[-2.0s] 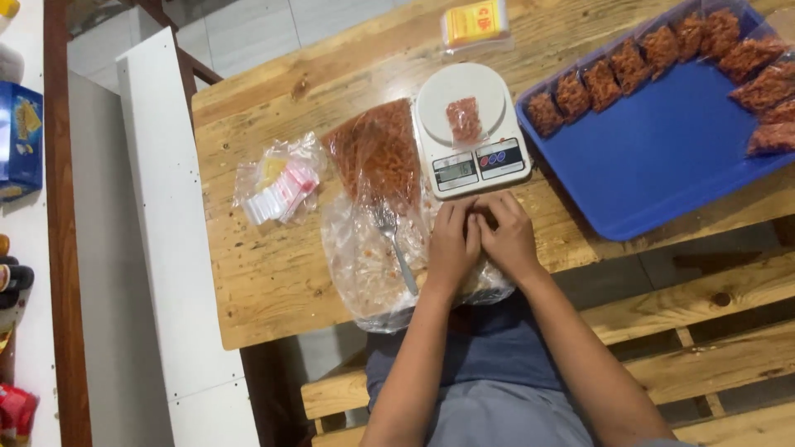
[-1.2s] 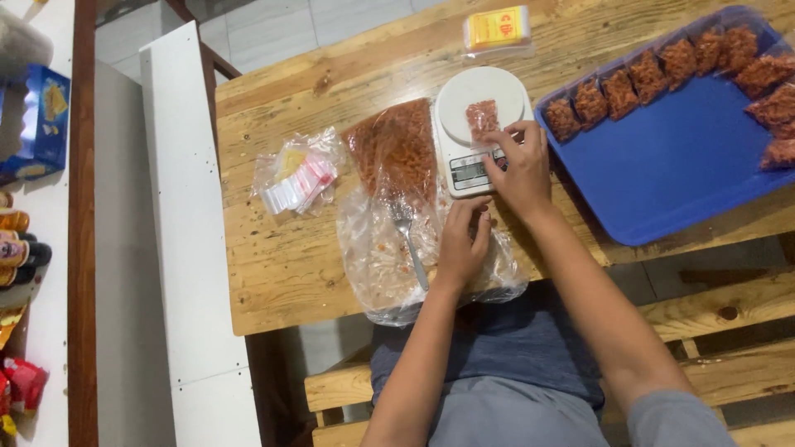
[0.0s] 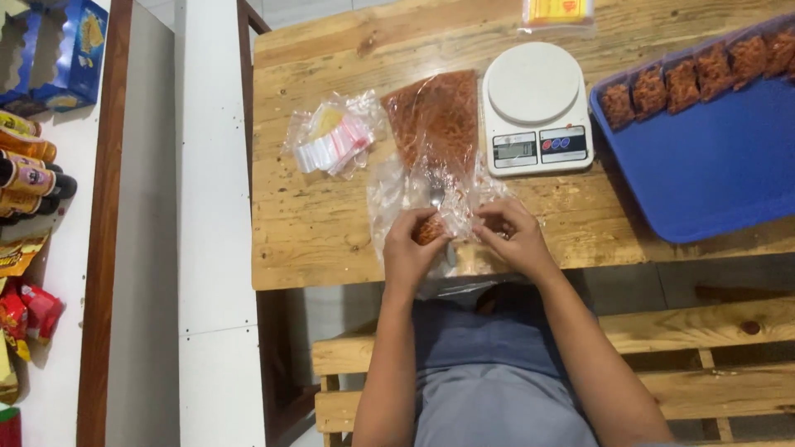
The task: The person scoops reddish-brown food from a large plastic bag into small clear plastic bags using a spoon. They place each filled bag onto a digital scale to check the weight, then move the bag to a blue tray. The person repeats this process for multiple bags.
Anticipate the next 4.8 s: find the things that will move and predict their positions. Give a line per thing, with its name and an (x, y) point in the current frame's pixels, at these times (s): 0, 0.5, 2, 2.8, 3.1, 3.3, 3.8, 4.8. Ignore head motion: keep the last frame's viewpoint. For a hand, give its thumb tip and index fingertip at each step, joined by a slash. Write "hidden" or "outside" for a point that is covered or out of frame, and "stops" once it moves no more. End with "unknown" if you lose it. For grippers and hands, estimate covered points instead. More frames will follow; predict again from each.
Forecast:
small clear bag of reddish-brown food: (434, 228) (436, 224) (441, 222) (508, 239) (547, 219) (550, 187) (552, 100) (549, 102)
left hand: (454, 240)/(436, 209) (451, 230)/(441, 200) (426, 209)/(443, 191) (525, 259)/(523, 221) (541, 220)/(542, 209) (536, 187)/(543, 174) (533, 143)/(533, 121) (542, 194)/(545, 180)
right hand: (475, 229)/(477, 212) (467, 231)/(469, 222) (474, 229)/(474, 213) (527, 236)/(522, 233) (558, 219)/(548, 207) (567, 185)/(560, 175) (546, 145)/(545, 119) (541, 171)/(554, 149)

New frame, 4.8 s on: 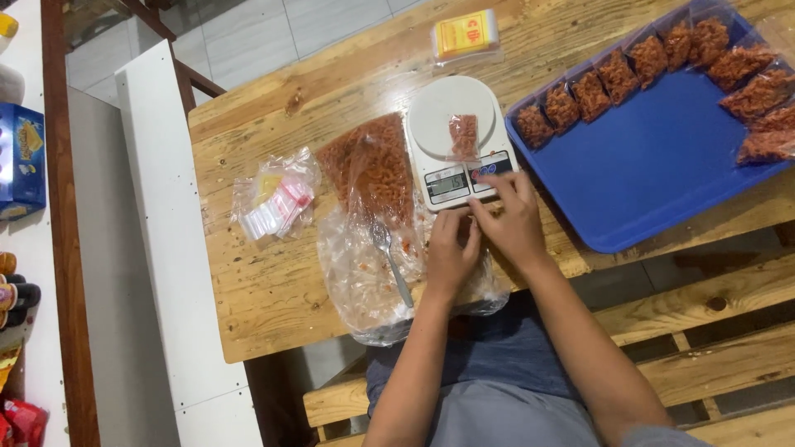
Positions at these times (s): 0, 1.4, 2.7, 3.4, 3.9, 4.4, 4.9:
small clear bag of reddish-brown food: (463, 137) (549, 256) (786, 163) outside hidden hidden hidden
left hand: (476, 225)/(476, 212) (540, 262)/(527, 216) (729, 178)/(746, 162) (581, 259)/(572, 254) (345, 220)/(343, 217) (320, 211)/(293, 183) (304, 211)/(293, 186)
right hand: (472, 202)/(477, 182) (543, 259)/(548, 231) (763, 160)/(770, 153) (587, 235)/(594, 247) (371, 250)/(364, 240) (342, 216)/(341, 202) (326, 203)/(340, 187)

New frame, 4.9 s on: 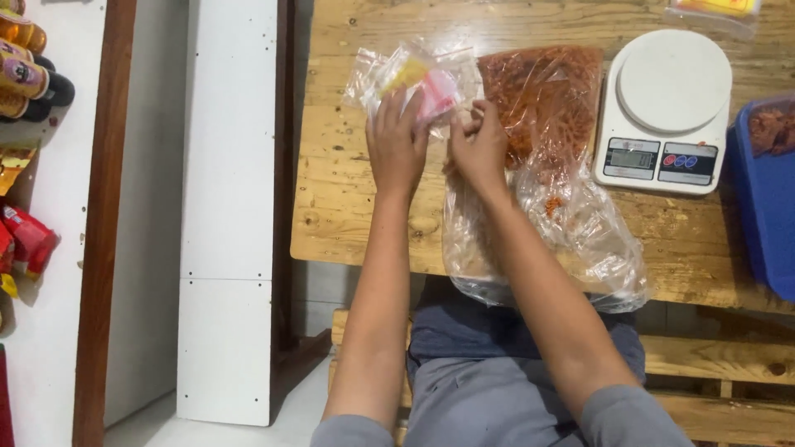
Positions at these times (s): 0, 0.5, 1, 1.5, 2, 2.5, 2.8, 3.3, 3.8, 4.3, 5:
small clear zip bag: (462, 106) (458, 107) (517, 212) (497, 220) (517, 239) (524, 246) (532, 243) (511, 240) (498, 234) (497, 232) (502, 229)
metal spoon: (530, 210) (530, 210) (530, 210) (530, 210) (530, 210) (530, 210) (530, 210) (530, 210) (519, 211) (553, 211) (569, 220)
left hand: (423, 123)/(421, 91) (425, 118)/(414, 91) (477, 238)/(458, 181) (509, 227)/(473, 202) (538, 251)/(520, 210) (541, 263)/(535, 214) (552, 267)/(540, 218) (523, 236)/(513, 237) (498, 246)/(495, 203) (497, 247)/(499, 204) (511, 247)/(508, 204)
right hand: (453, 120)/(470, 105) (470, 97)/(466, 96) (544, 221)/(536, 221) (535, 238)/(538, 226) (527, 252)/(528, 222) (526, 265)/(526, 235) (526, 259)/(533, 239) (528, 254)/(537, 234) (522, 243)/(536, 234) (583, 235)/(582, 226) (598, 236)/(591, 235)

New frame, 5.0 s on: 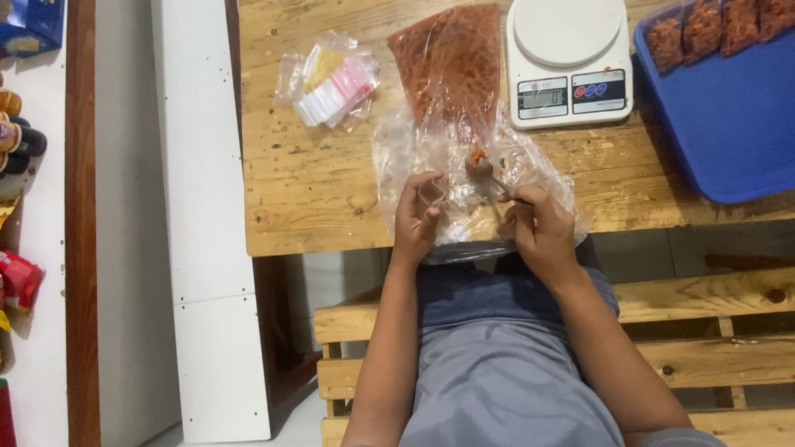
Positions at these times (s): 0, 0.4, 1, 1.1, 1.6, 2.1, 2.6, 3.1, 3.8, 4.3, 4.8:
small clear zip bag: (430, 195) (431, 195) (433, 196) (431, 195) (435, 194) (446, 198) (442, 199) stops
metal spoon: (498, 185) (497, 171) (501, 165) (499, 161) (511, 161) (515, 191) (525, 183) (486, 152) (513, 192) (510, 188) (474, 150)
left hand: (435, 210)/(438, 172) (437, 208)/(437, 174) (441, 209)/(440, 176) (443, 207)/(441, 174) (453, 203)/(443, 172) (475, 215)/(452, 179) stops
right hand: (527, 200)/(518, 197) (523, 197)/(517, 191) (510, 187)/(505, 187) (505, 185)/(500, 185) (541, 184)/(532, 183) (553, 215)/(542, 219) (557, 215)/(544, 213) (492, 169)/(486, 166) (566, 213)/(557, 216) (547, 216)/(537, 222) (481, 174)/(473, 170)

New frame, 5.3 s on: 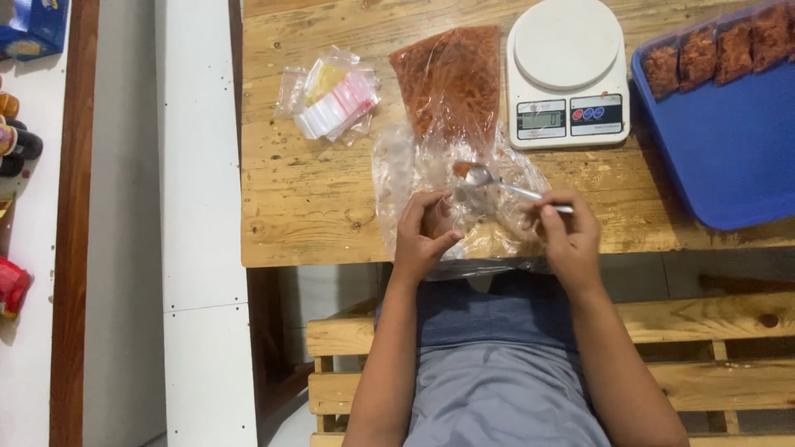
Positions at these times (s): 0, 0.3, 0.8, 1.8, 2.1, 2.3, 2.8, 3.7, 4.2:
metal spoon: (511, 187) (506, 219) (496, 228) (512, 190) (514, 219) (495, 226) (521, 214) (509, 183) (509, 216)
right hand: (545, 203)/(535, 205) (556, 233)/(547, 235) (534, 262)/(522, 263) (541, 210)/(530, 212) (565, 239)/(554, 239) (531, 256)/(522, 253) (574, 243)/(554, 245) (537, 201)/(528, 202) (558, 239)/(549, 246)

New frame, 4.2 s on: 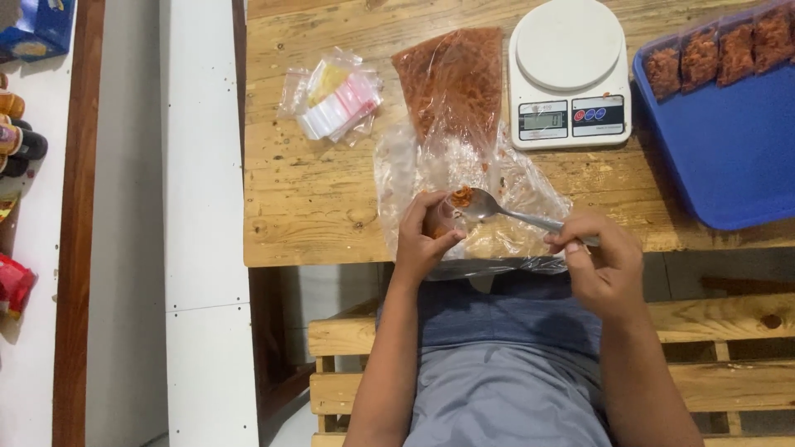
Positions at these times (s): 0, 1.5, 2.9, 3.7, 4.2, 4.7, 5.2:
metal spoon: (512, 215) (516, 187) (513, 201) (459, 183) (456, 150) (465, 104) (476, 85)
right hand: (561, 237)/(552, 244) (554, 203)/(545, 204) (561, 215)/(547, 217) (470, 214)/(471, 201) (465, 186)/(465, 182) (456, 167)/(460, 174) (446, 136)/(477, 60)

